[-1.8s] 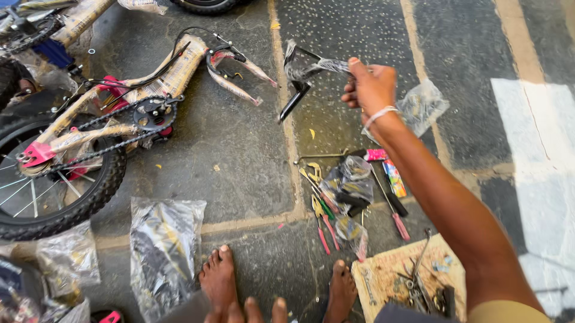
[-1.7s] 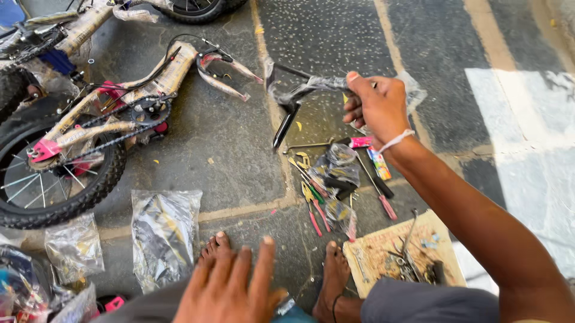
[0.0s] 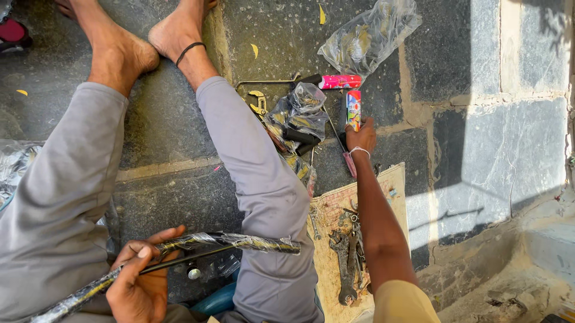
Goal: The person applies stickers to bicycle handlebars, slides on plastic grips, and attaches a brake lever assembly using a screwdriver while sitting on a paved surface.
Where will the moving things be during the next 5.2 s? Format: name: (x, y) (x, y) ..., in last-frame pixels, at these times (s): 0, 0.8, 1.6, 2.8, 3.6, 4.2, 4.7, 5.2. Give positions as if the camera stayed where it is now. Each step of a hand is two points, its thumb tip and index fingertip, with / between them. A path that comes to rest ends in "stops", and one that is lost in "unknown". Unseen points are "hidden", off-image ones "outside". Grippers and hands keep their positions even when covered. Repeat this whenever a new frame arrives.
black bicycle handlebar: (166, 249) (162, 276) (146, 286) stops
colorful cartoon pad cover: (353, 109) outside outside outside outside outside outside outside
white foam tube: hidden hidden outside (195, 320) (216, 320) outside (195, 316) (193, 304)
left hand: outside (107, 277)/(129, 256) outside/(167, 313) outside/(207, 304) outside/(215, 308) outside/(197, 311) outside/(202, 302) (194, 320)/(186, 297)
right hand: (346, 125)/(362, 119) (267, 315)/(247, 274) outside/(219, 312) outside/(220, 316) outside/(217, 293) outside/(207, 308) outside/(214, 300) (209, 315)/(202, 284)

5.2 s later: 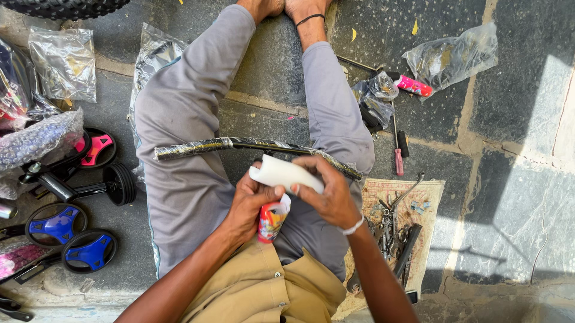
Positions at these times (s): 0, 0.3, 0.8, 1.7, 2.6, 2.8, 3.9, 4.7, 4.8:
black bicycle handlebar: (262, 144) (262, 144) (262, 144) (262, 144) (262, 144) (262, 144) (267, 159) (234, 150) (234, 150)
colorful cartoon pad cover: (272, 219) (272, 199) (261, 198) (272, 213) (286, 157) (287, 159) (276, 159) (270, 161) (269, 161)
white foam tube: (287, 175) (271, 155) (276, 153) (273, 152) hidden hidden hidden hidden hidden
left hand: (280, 188)/(275, 175) (272, 159)/(270, 154) (251, 159)/(263, 164) (262, 170)/(263, 183) (274, 141)/(272, 134) (292, 132)/(294, 124) (223, 164)/(230, 141) (262, 170)/(272, 171) (265, 168)/(271, 168)
right hand: (296, 187)/(296, 167) (283, 155)/(288, 146) (287, 152)/(296, 142) (287, 224)/(296, 214) (292, 187)/(292, 180) (285, 188)/(280, 186) (271, 137)/(268, 154) (266, 148)/(270, 149) (270, 153)/(269, 148)

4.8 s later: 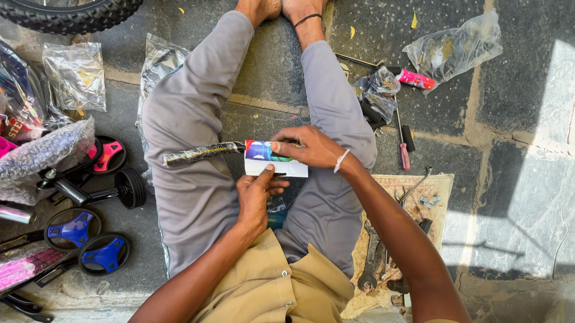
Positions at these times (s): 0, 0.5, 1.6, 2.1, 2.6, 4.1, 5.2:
black bicycle handlebar: (241, 148) (241, 148) (241, 148) (241, 148) (241, 148) (271, 158) (283, 149)
colorful cartoon pad cover: (274, 158) (269, 155) (270, 154) (271, 154) (267, 153) (278, 148) (286, 148)
clear plastic wrap strip: hidden hidden hidden hidden hidden (355, 167) (335, 156)
left hand: (270, 165)/(276, 166) (274, 165)/(280, 171) (271, 166)/(281, 168) (271, 166)/(282, 172) (271, 165)/(281, 170) (274, 158)/(267, 146) (207, 154)/(208, 149)
right hand: (274, 149)/(273, 145) (284, 161)/(279, 138) (280, 165)/(280, 140) (283, 162)/(280, 141) (280, 161)/(279, 143) (279, 159)/(280, 144) (361, 148)/(366, 136)

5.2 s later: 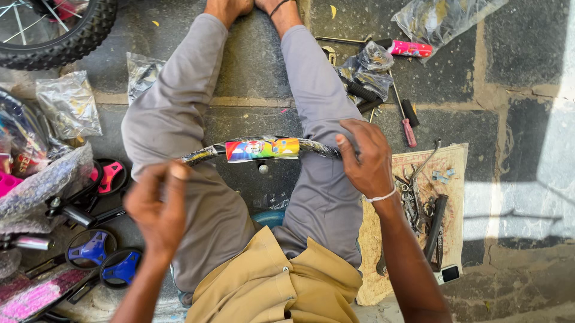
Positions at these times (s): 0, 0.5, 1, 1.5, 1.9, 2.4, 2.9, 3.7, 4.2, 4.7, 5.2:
black bicycle handlebar: (261, 151) (251, 149) (212, 161) (201, 151) (223, 158) (219, 162) (214, 158) (243, 138) (247, 123) (260, 120) (356, 148)
colorful cartoon pad cover: (262, 150) (255, 149) (223, 193) (208, 178) (248, 198) (231, 203) (229, 195) (257, 138) (254, 119) (266, 115) (360, 164)
clear plastic wrap strip: (319, 148) (325, 154) (323, 173) (340, 186) (412, 161) (304, 190) (309, 225) (349, 196) (340, 164) (371, 146) hidden
clear plastic wrap strip: hidden (154, 164) (74, 238) (74, 220) (99, 240) (80, 213) (76, 206) (119, 172) (128, 182) (147, 168) (258, 192)
left hand: (180, 170)/(181, 164) (257, 130)/(254, 140) (227, 134)/(226, 147) (212, 123)/(213, 138) (250, 138)/(243, 150) (247, 144)/(245, 154) (244, 134)/(248, 145) (226, 115)/(254, 126) (215, 105)/(256, 96) (235, 107)/(255, 122) (299, 178)/(295, 146)
right hand: (339, 136)/(344, 123) (351, 165)/(366, 144) (364, 170)/(360, 172) (348, 201)/(335, 204) (433, 181)/(417, 159) (380, 220)/(362, 189) (323, 268)/(312, 257) (352, 199)/(356, 177) (356, 161)/(350, 163) (378, 155)/(375, 142) (334, 159)/(339, 152)

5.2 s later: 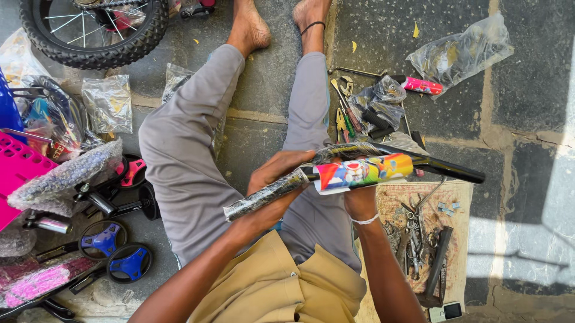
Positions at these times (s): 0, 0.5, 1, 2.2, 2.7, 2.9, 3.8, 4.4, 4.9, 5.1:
black bicycle handlebar: (359, 157) (389, 155) (414, 169) (399, 160) (399, 159) (403, 159) (392, 165) (404, 152) (386, 168) (390, 174)
colorful cartoon pad cover: (363, 172) (407, 179) (434, 201) (415, 158) (418, 161) (422, 164) (414, 171) (424, 156) (410, 167) (409, 174)
clear plastic wrap strip: (265, 196) (304, 181) (321, 206) (336, 179) (337, 154) (335, 147) (322, 167) (326, 143) (323, 178) (317, 190)
left hand: (306, 178)/(304, 149) (267, 197)/(276, 179) (303, 234)/(286, 221) (304, 199)/(314, 181) (318, 174)/(313, 165) (304, 161)/(305, 156) (284, 136)/(286, 140) (293, 166)/(293, 118) (296, 186)/(297, 183) (294, 188)/(293, 191)
right hand: (338, 169)/(343, 163) (373, 157)/(375, 153) (394, 162)/(401, 160) (389, 156)/(384, 158) (378, 159)/(378, 161) (386, 158)/(385, 156) (387, 163)/(382, 158) (388, 153)/(385, 156) (384, 165)/(376, 173) (384, 167)/(376, 171)

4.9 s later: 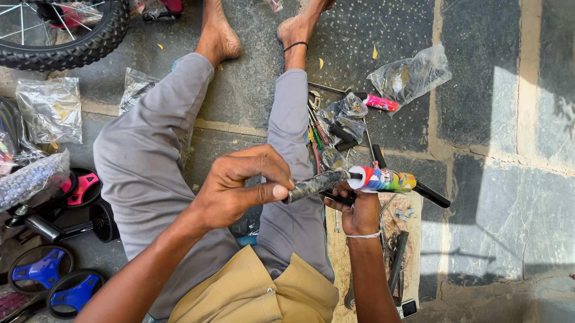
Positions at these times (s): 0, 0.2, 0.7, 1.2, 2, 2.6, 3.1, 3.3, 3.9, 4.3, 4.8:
black bicycle handlebar: (364, 179) (364, 186) (408, 183) (403, 161) (368, 149) (357, 154) (358, 139) (373, 139) (354, 157) (365, 155) (263, 157)
colorful cartoon pad cover: (382, 179) (381, 186) (431, 184) (424, 163) (381, 156) (368, 161) (362, 139) (381, 142) (364, 160) (373, 158) (264, 150)
clear plastic wrap strip: (310, 187) (304, 199) (329, 180) (304, 162) (300, 115) hidden hidden hidden hidden hidden hidden
left hand: (284, 194)/(285, 191) (281, 196)/(280, 199) (296, 165)/(297, 164) (293, 132)/(303, 136) (284, 190)/(287, 164) (337, 122)/(335, 121) (325, 203)/(323, 187) (262, 151)/(285, 114) (328, 167)/(337, 164) (174, 68)/outside (258, 176)/(257, 155)
right hand: (358, 178)/(351, 185) (359, 179)/(351, 182) (393, 181)/(388, 181) (382, 173)/(375, 175) (353, 147)/(354, 150) (341, 150)/(340, 154) (346, 140)/(350, 145) (351, 139)/(352, 147) (341, 154)/(341, 153) (345, 156)/(344, 157) (272, 186)/(267, 166)

